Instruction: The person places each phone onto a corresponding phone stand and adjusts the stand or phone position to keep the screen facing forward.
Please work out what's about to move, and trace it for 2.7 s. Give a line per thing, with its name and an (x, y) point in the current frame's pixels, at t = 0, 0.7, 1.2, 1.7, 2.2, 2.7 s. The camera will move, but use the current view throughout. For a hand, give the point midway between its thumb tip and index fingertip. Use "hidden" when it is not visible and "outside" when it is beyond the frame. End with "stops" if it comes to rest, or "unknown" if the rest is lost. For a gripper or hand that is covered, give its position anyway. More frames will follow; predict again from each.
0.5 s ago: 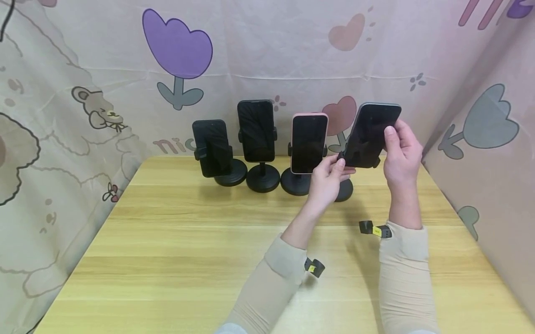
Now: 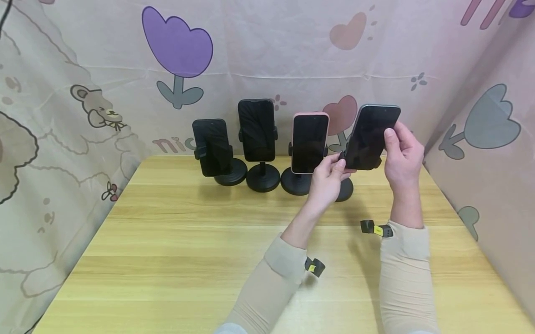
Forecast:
smartphone with blue-gray edge: (371, 137) (369, 142) (365, 148) stops
left hand: (342, 158) (341, 157) (340, 157) (339, 155) (340, 159) (317, 165)
right hand: (382, 121) (379, 128) (377, 137) (375, 137) (375, 135) (389, 125)

